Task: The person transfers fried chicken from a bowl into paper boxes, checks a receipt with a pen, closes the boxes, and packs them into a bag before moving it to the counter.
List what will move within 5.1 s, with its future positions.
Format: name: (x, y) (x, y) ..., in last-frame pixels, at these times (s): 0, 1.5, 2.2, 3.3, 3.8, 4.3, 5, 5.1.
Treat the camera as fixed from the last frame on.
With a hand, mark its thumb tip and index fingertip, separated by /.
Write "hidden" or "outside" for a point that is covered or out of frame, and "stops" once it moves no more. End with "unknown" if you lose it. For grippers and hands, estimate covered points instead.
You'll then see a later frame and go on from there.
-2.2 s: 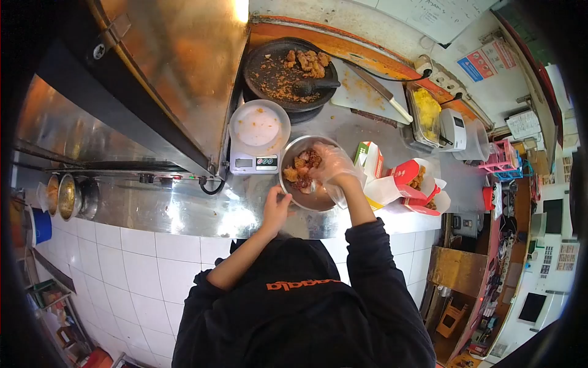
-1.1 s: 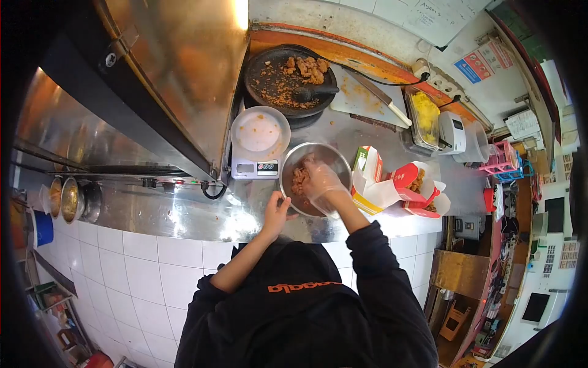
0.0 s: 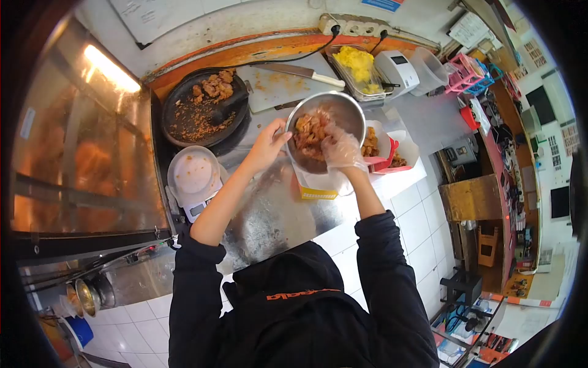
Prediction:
stainless steel mixing bowl: (326, 131) (332, 172) (307, 156) (253, 217) stops
sauced fried chicken pieces: (312, 134) (312, 198) (305, 193) (314, 192) stops
left hand: (291, 132)/(289, 132) (298, 191)/(297, 193) (269, 172)/(268, 173) (227, 255)/(210, 250) (236, 229)/(243, 215) (230, 226)/(245, 234) (239, 233)/(237, 227) (215, 232)/(213, 231)
right hand: (328, 140)/(328, 129) (332, 175)/(334, 161) (318, 193)/(313, 184) (264, 208)/(252, 207) (248, 220)/(245, 213) (317, 235)/(302, 229) (318, 266)/(315, 259) (314, 258)/(312, 253)

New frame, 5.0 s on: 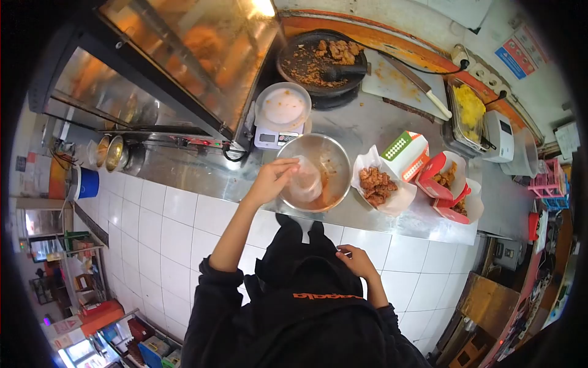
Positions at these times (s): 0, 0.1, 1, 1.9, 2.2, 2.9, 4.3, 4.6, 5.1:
stainless steel mixing bowl: (313, 172) (313, 172) (136, 166) (135, 161) stops
white tissue: hidden hidden hidden hidden hidden (198, 247) (348, 179) (350, 191) (354, 212)
left hand: (295, 172)/(296, 166) (275, 157)/(273, 156) (133, 188)/(134, 191) (189, 229)/(184, 202) (203, 238)/(200, 211) (209, 237)/(210, 210) (228, 242)/(232, 224) (221, 244)/(227, 226) (214, 244)/(221, 227)
right hand: (337, 253)/(339, 246) (340, 242)/(340, 238) (198, 240)/(206, 234) (188, 253)/(191, 242) (211, 240)/(214, 235) (204, 246)/(208, 243) (327, 175)/(330, 173) (334, 193)/(337, 190) (352, 213)/(350, 219)

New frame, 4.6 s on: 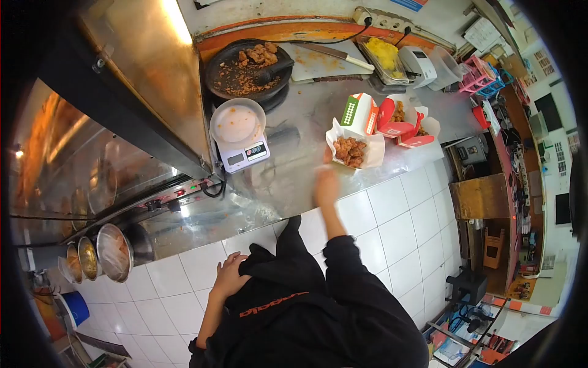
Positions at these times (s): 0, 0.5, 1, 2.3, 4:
white tissue: (333, 166) (346, 180) (353, 180) hidden hidden
left hand: (252, 278)/(246, 259) (244, 283)/(240, 264) (237, 290)/(232, 271) (357, 260)/(341, 247) (469, 176)/(465, 178)
right hand: (318, 176)/(318, 173) (344, 182)/(345, 188) (343, 185)/(343, 190) (415, 173)/(413, 172) (454, 190)/(451, 190)

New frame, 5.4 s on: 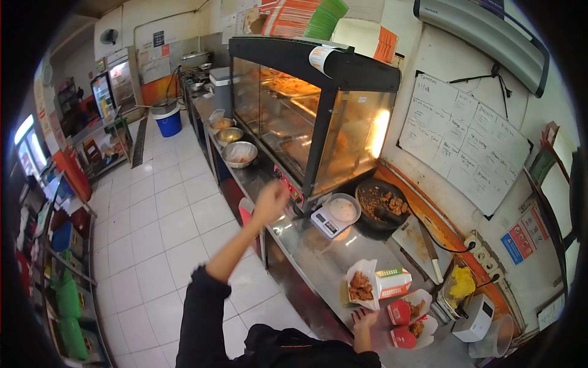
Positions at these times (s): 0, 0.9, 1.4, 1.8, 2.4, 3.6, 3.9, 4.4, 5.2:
sauced fried chicken pieces: (360, 286) (346, 309) outside outside outside stops
green, white and orange paper box: (376, 284) (363, 304) outside outside outside stops
red paper box of chicken: (410, 307) (410, 307) (409, 304) (409, 303) (419, 313) (460, 365) stops
red paper box of chicken: (413, 332) (413, 332) (414, 330) (415, 328) (425, 340) outside hidden hidden hidden
printed paper receipt: (320, 59) (363, 249) hidden hidden hidden hidden hidden outside outside
left hand: (288, 195)/(286, 191) (361, 257)/(362, 255) (410, 294)/(407, 293) (409, 293)/(406, 294) (419, 306)/(415, 306) (462, 366)/(456, 364) outside outside outside
right hand: (380, 306)/(368, 305) (357, 328)/(354, 331) outside outside (450, 363)/(449, 361) outside unknown

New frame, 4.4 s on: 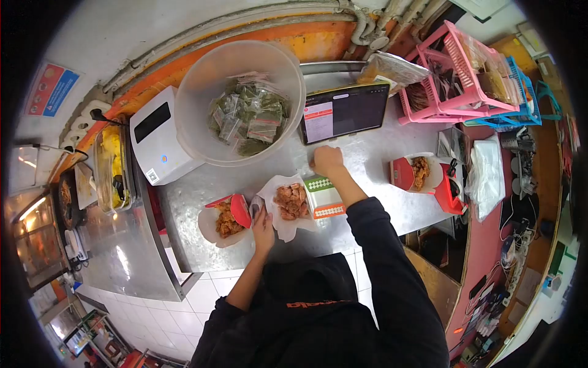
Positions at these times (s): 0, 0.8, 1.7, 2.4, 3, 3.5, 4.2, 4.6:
printed paper receipt: (256, 206) (346, 186) (417, 171) (412, 192) stops
black pen: hidden hidden (462, 189) (439, 206) (429, 203) stops
left hand: (269, 214)/(265, 205) (360, 213)/(350, 191) (417, 184)/(421, 172) (417, 215)/(411, 200) stops
right hand: (313, 164)/(318, 159) (442, 224)/(415, 228) (465, 184)/(467, 184) (441, 206)/(438, 202) (428, 203)/(427, 199) stops

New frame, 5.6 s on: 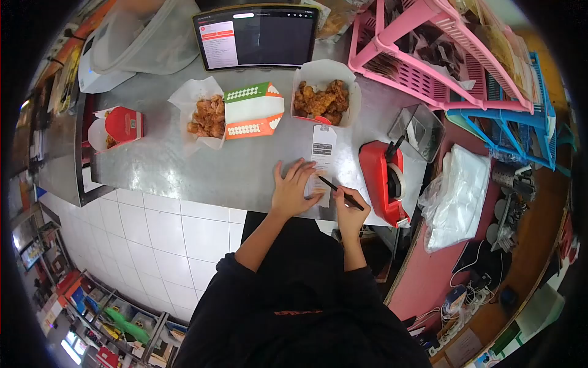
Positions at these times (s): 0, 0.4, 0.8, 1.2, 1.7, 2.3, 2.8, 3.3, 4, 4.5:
printed paper receipt: (321, 165) (322, 164) (323, 165) (323, 165) (324, 164) (325, 164) (325, 164) (326, 165) (348, 176) (349, 191)
black pen: (341, 193) (344, 193) (349, 196) (337, 204) (344, 206) (337, 208) (346, 210) (363, 210) hidden hidden
left hand: (320, 195)/(314, 171) (321, 194)/(315, 171) (320, 195)/(315, 171) (321, 199)/(317, 175) (323, 202)/(320, 173) (324, 204)/(320, 173) (323, 204)/(320, 173) (324, 203)/(321, 173) (327, 202)/(337, 180) (294, 95)/(287, 87)
right hand: (339, 191)/(339, 188) (342, 191)/(344, 187) (345, 194)/(347, 191) (335, 203)/(336, 200) (341, 205)/(343, 201) (336, 207)/(337, 204) (343, 208)/(345, 204) (361, 207)/(361, 206) (387, 171)/(412, 157) (376, 162)/(395, 152)

